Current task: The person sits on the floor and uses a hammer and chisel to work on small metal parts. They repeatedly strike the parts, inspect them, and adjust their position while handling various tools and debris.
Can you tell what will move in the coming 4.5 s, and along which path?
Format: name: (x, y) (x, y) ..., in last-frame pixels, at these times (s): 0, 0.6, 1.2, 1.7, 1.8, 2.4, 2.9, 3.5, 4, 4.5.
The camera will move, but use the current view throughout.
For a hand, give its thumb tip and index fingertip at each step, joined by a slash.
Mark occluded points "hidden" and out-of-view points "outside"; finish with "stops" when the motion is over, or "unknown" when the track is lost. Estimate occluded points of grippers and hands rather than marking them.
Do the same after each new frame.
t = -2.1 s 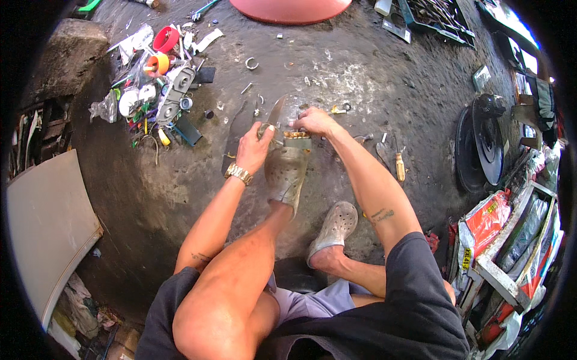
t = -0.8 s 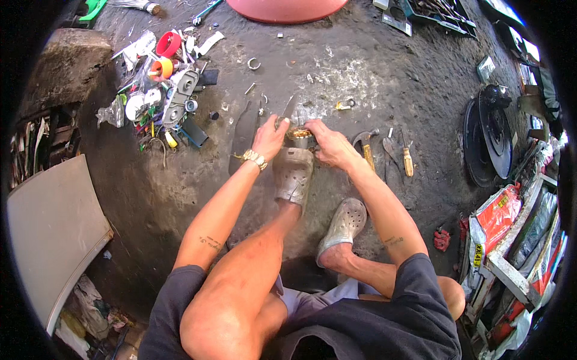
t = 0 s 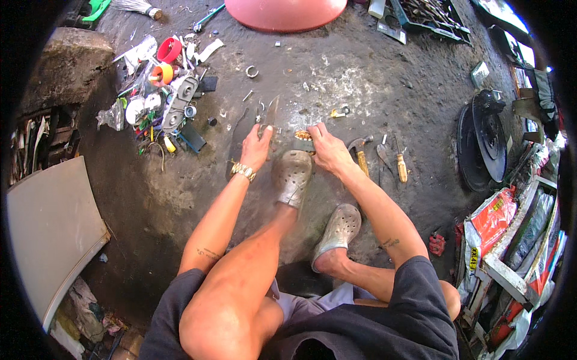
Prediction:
knife used as a chisel: (269, 122) (267, 126) (291, 125) (263, 136) (273, 133) (285, 135) (292, 141) (293, 137) stops
claw hammer with yellow and black handle: (363, 166) (363, 166) (363, 166) (363, 169) (364, 169) (364, 172) (345, 187) (337, 172) (363, 156) (414, 172)
left hand: (271, 127)/(263, 126) (271, 132)/(262, 129) (292, 130)/(281, 124) (269, 142)/(262, 135) (275, 140)/(268, 132) (271, 146)/(278, 131) (278, 148)/(284, 138) (279, 144)/(291, 133) stops
right hand: (317, 151)/(314, 133) (312, 152)/(312, 130) (313, 156)/(309, 136) (363, 182)/(373, 174) (363, 191)/(374, 184) (355, 197)/(358, 198) (337, 214)/(343, 212) (341, 199)/(349, 202) (353, 190)/(360, 196) (362, 203)/(366, 202)

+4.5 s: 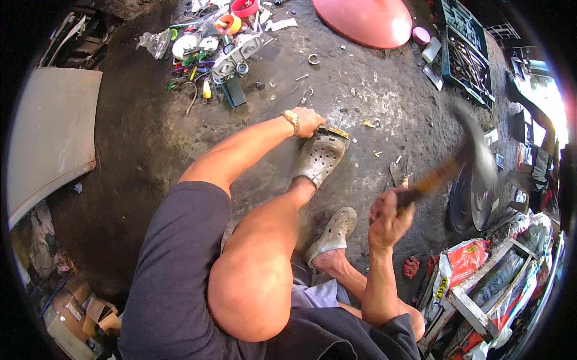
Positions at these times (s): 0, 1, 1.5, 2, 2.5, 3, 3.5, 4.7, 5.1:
knife used as a chisel: (325, 130) (326, 131) (323, 130) (324, 130) (322, 130) (328, 121) (330, 115) (320, 128) (321, 129)
claw hammer with yellow and black handle: (435, 178) (358, 166) (365, 162) (418, 195) (354, 169) (398, 189) (375, 189) (349, 171) (420, 219)
left hand: (309, 131)/(320, 124) (310, 131)/(321, 125) (307, 130)/(318, 125) (309, 130)/(318, 125) (307, 130)/(316, 123) (309, 123)/(317, 112) (332, 127)/(319, 115) (316, 136)/(307, 121) (314, 139)/(308, 122)
right hand: (384, 195)/(384, 196) (353, 188)/(359, 193) (353, 190)/(358, 192) (366, 195)/(371, 195) (350, 187)/(352, 194) (378, 198)/(382, 198) (359, 198)/(360, 198) (340, 179)/(346, 176) (386, 192)/(384, 185)

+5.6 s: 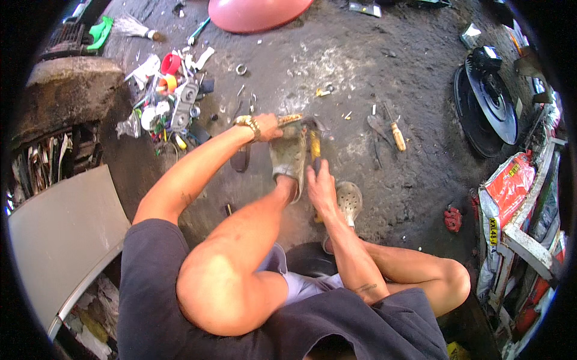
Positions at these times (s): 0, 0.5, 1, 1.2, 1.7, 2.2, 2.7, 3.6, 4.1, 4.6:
knife used as a chisel: (279, 124) (275, 125) (273, 125) (275, 123) (255, 131) (278, 128) (281, 124) stops
claw hammer with yellow and black handle: (316, 157) (325, 148) (383, 128) (308, 154) (375, 154) (337, 152) (311, 140) (309, 143) (301, 136) (340, 113)
left hand: (279, 136)/(267, 126) (275, 135)/(263, 129) (276, 135)/(263, 127) (278, 133)/(265, 125) (255, 136)/(248, 126) (275, 138)/(275, 126) (279, 136)/(281, 124) (283, 133)/(285, 120) stops
right hand: (319, 165)/(325, 162) (319, 157)/(328, 155) (352, 142)/(356, 140) (312, 162)/(320, 159) (362, 169)/(365, 168) (328, 172)/(334, 167) (305, 158)/(312, 141) (318, 156)/(325, 148) (305, 153)/(315, 144) (304, 150)/(312, 140)

